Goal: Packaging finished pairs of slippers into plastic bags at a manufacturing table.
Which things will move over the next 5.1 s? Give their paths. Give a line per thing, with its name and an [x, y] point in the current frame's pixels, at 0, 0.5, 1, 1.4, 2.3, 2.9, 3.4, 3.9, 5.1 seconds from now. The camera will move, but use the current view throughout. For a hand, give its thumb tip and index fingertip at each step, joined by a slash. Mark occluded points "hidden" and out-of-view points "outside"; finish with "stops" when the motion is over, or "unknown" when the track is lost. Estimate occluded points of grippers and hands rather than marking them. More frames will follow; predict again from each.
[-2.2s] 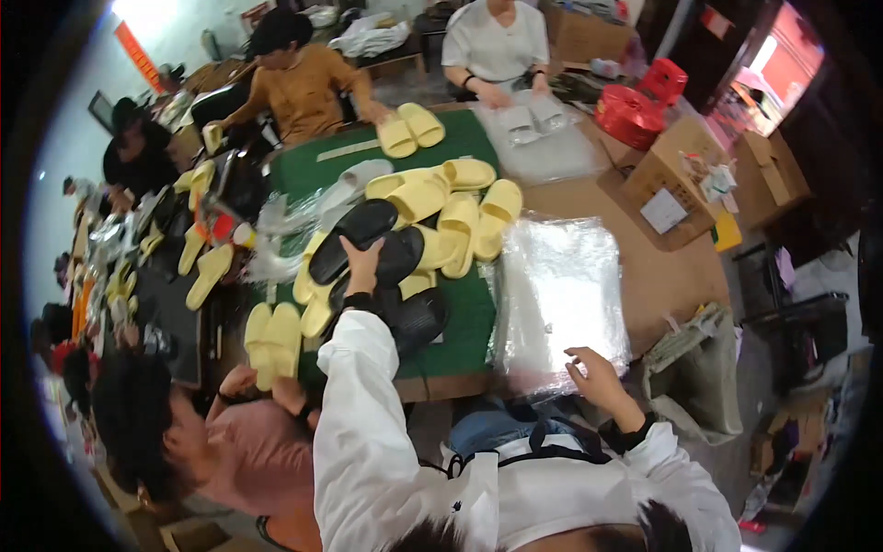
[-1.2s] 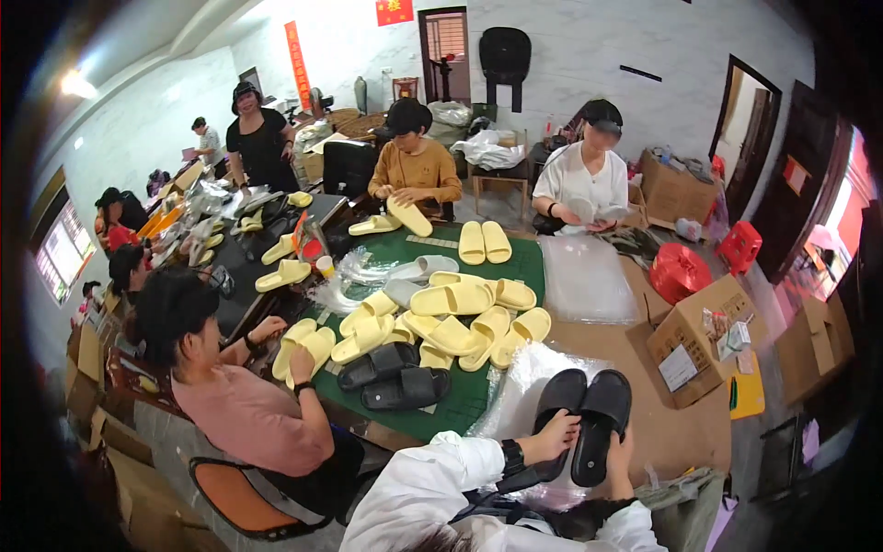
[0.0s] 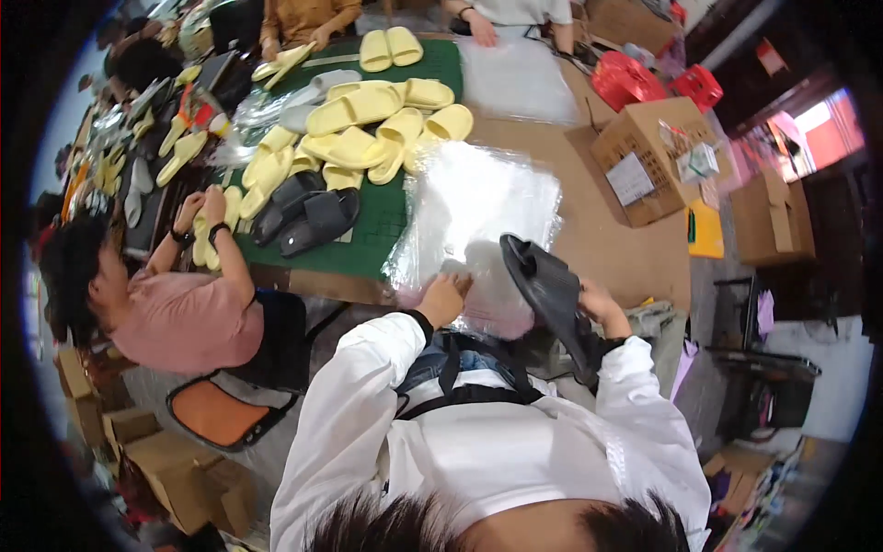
pair of black slippers: [552, 297] [542, 320] [538, 257] [560, 251] [602, 246] stops
pair of black slippers: [306, 214] [306, 214] [306, 214] [306, 214] [306, 214] [318, 209] [329, 209] [365, 192] [502, 215]
clear plastic bag: [476, 228] [482, 230] [544, 250] [561, 247] [602, 255] stops
left hand: [466, 302]/[473, 279] [463, 289]/[493, 273] [472, 349]/[502, 349] [478, 330]/[520, 308] [365, 235]/[352, 223] [327, 201]/[300, 206] [344, 215]/[330, 211] [365, 196]/[361, 194] [446, 309]/[457, 290]
right hand: [566, 298]/[557, 290] [526, 336]/[530, 333] [510, 284]/[523, 283] [555, 270]/[571, 272] [627, 317]/[646, 314] [482, 272]/[492, 247] [455, 277]/[461, 248] [457, 282]/[456, 250] [480, 219]/[496, 210]

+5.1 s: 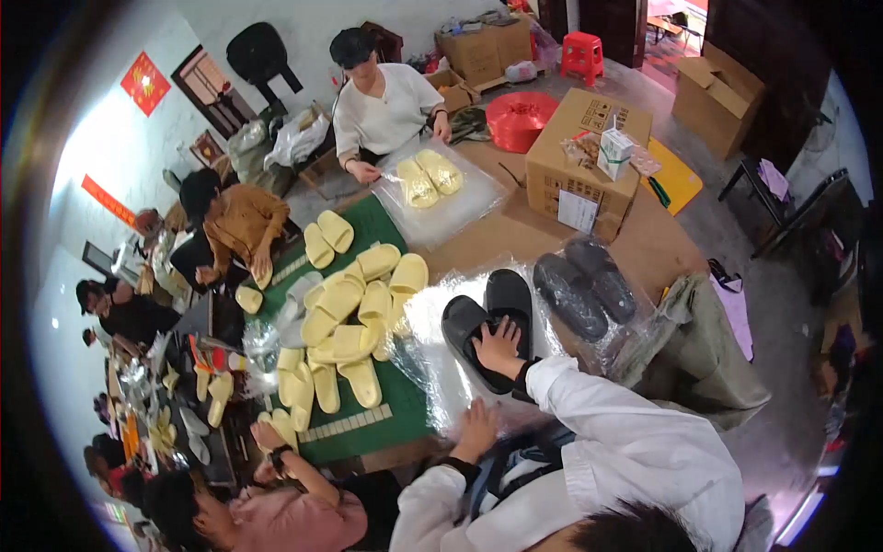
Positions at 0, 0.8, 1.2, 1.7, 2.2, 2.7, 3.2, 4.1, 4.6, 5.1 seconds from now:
pair of black slippers: [488, 326] [535, 372] [549, 404] [563, 418] [549, 408] [544, 396] [548, 369] [516, 301] [494, 321] [534, 330]
clear plastic bag: hidden [473, 326] [473, 326] [489, 322] [484, 321] [482, 322] [488, 324] [508, 301] [495, 333] [549, 329]
left hand: [496, 423]/[495, 403] [483, 400]/[485, 378] [470, 362]/[474, 352] [492, 377]/[496, 357] [492, 369]/[490, 342] [482, 360]/[489, 341] [501, 363]/[507, 346] [479, 394]/[485, 363] [500, 381]/[484, 351] [531, 379]/[528, 346]
right hand: [474, 340]/[483, 323] [555, 381]/[546, 371] [570, 413]/[559, 403] [576, 429]/[567, 420] [559, 416]/[548, 406] [551, 406]/[545, 397] [538, 386]/[540, 381] [504, 319]/[511, 312] [519, 396]/[516, 357] [555, 366]/[533, 332]

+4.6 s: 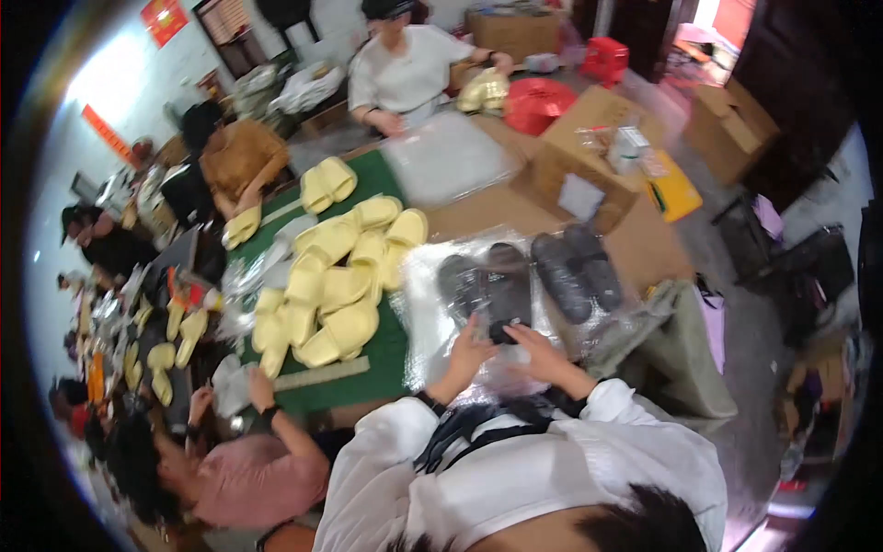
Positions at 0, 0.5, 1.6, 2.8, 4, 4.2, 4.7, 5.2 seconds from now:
pair of black slippers: [486, 290] [521, 303] [565, 246] [572, 251] stops
pair of yellow slippers: [338, 334] [338, 334] [338, 334] [348, 283] [481, 306] [501, 338] [531, 396] [519, 404]
clear plastic bag: [486, 301] [540, 303] [570, 255] [582, 258] stops
left hand: [486, 348]/[473, 316] [520, 348]/[520, 314] [406, 339]/[386, 324] [363, 293]/[354, 277] [470, 394]/[480, 379] [472, 391]/[474, 375] [473, 368]/[475, 350] [472, 361]/[486, 341]
right hand: [504, 365]/[505, 325] [544, 338]/[530, 299] [540, 304]/[530, 286] [464, 370]/[456, 344] [471, 315]/[479, 307] [506, 346]/[504, 331] [547, 401]/[529, 390] [537, 413]/[527, 399]

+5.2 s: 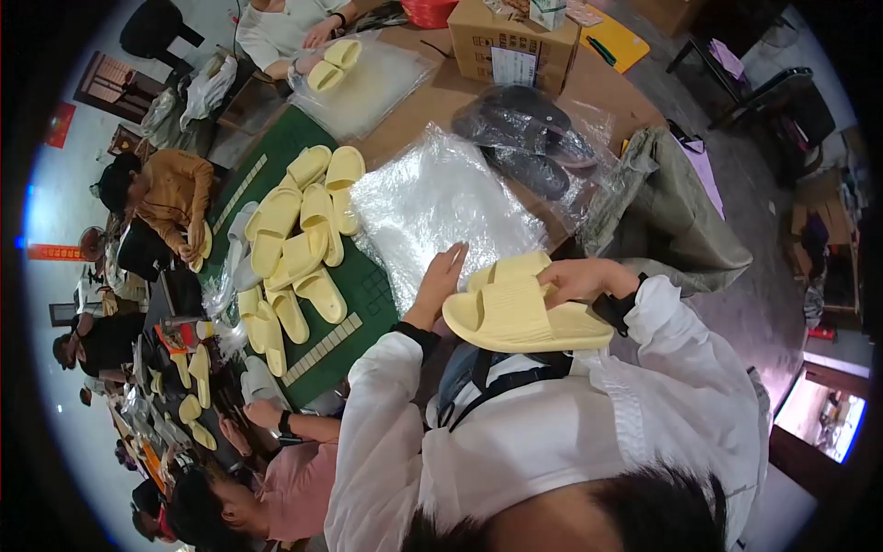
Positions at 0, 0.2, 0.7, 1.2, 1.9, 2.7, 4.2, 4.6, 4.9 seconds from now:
pair of black slippers: [531, 163] [531, 163] [531, 163] [531, 163] [531, 163] [531, 163] [589, 144] [690, 263] [670, 275]
pair of black slippers: [521, 124] [521, 124] [521, 124] [521, 124] [521, 124] [521, 124] [568, 132] [681, 252] [657, 263]
pair of yellow slippers: [521, 306] [522, 274] [510, 276] [579, 253] [674, 317] [705, 308] [631, 260] [631, 260] hidden
clear plastic bag: [541, 172] [541, 172] [541, 172] [541, 172] [541, 172] [541, 172] [591, 144] [696, 266] [688, 282]
clear plastic bag: [535, 130] [535, 130] [535, 130] [535, 130] [535, 130] [535, 130] [564, 131] [687, 252] [675, 268]
clear plastic bag: [441, 214] [438, 216] [449, 222] [595, 223] [681, 329] [713, 316] [625, 260] [625, 260] hidden
green woven sack: [665, 214] [665, 214] [665, 214] [665, 214] [665, 214] [677, 231] [662, 229] [666, 234] [682, 240]
left hand: [460, 273]/[467, 248] [455, 274]/[457, 243] [465, 299]/[487, 267] [546, 344]/[566, 351] [665, 341]/[681, 325] [589, 298]/[596, 275] [604, 308]/[599, 302] [593, 311]/[603, 306] [594, 313]/[602, 309]
right hand: [544, 310]/[529, 298] [523, 287]/[520, 274] [497, 303]/[503, 292] [570, 298]/[587, 272] [683, 336]/[694, 319] [741, 348]/[743, 338] [649, 153]/[648, 147] [743, 271]/[742, 270] [677, 255]/[681, 243]

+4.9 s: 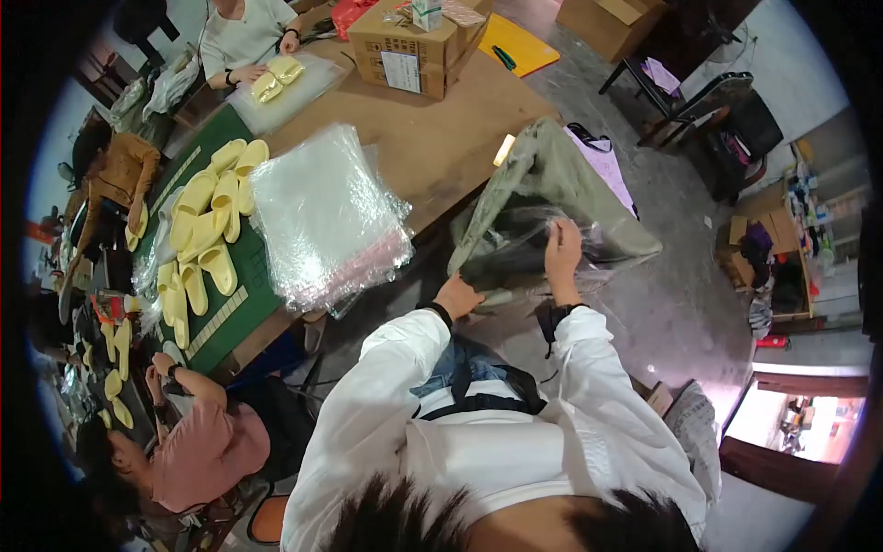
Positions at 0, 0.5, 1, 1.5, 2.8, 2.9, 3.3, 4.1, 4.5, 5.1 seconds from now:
pair of grey slippers: hidden hidden [171, 262] [171, 262] [171, 262] [171, 262] [171, 262] [186, 271] [183, 281] [282, 190]
green woven sack: [549, 214] [549, 225] [523, 240] [507, 248] [530, 172] stops
left hand: [468, 300]/[479, 299] [474, 262]/[481, 260] [304, 339]/[303, 326] [277, 363]/[279, 355] [264, 302]/[265, 296] [260, 301]/[261, 295] [251, 301]/[250, 293] [211, 305]/[201, 319] [223, 314]/[222, 313] [305, 247]/[299, 237]
right hand: [547, 231]/[552, 220] [525, 282]/[521, 267] [553, 262]/[552, 248] [437, 243]/[436, 220] [338, 251]/[330, 238] [339, 250]/[333, 238] [318, 249]/[308, 235] [245, 292]/[250, 274] [219, 282]/[224, 277] [345, 199]/[353, 175]

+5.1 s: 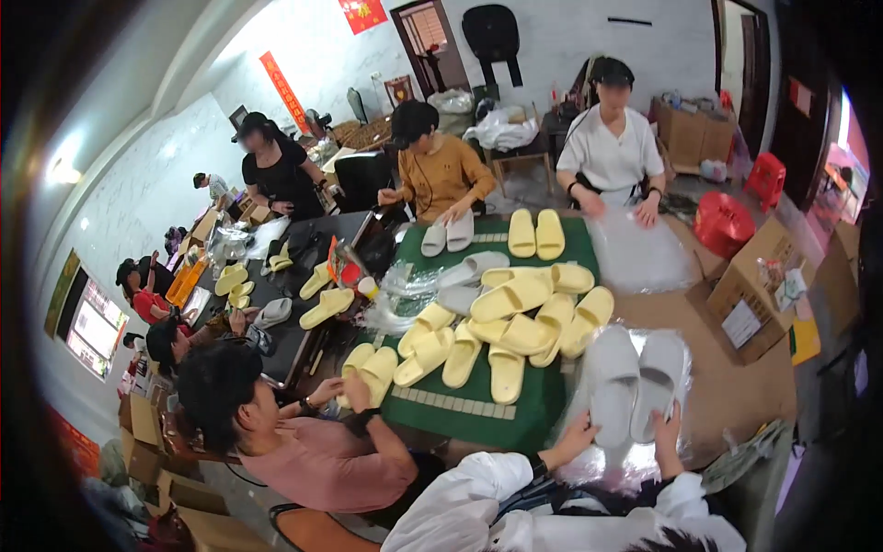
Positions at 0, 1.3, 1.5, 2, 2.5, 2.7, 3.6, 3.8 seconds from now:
pair of grey slippers: [635, 384] [669, 429] [683, 452] [671, 470] [688, 451] [685, 442] [656, 393] [656, 403]
clear plastic bag: hidden [618, 394] [620, 394] [625, 387] [630, 407] [635, 408] [643, 394] [641, 397]
left hand: [599, 427]/[596, 411] [608, 468]/[625, 458] [616, 464]/[630, 447] [607, 438]/[612, 428] [623, 432]/[632, 419] [643, 442]/[656, 430] [625, 452]/[618, 423] [640, 437]/[637, 408]
right hand: [654, 415]/[670, 397] [682, 430]/[677, 419] [693, 452]/[689, 442] [676, 469]/[668, 464] [672, 455]/[670, 449] [666, 451]/[670, 443] [639, 416]/[641, 400] [654, 447]/[669, 419]

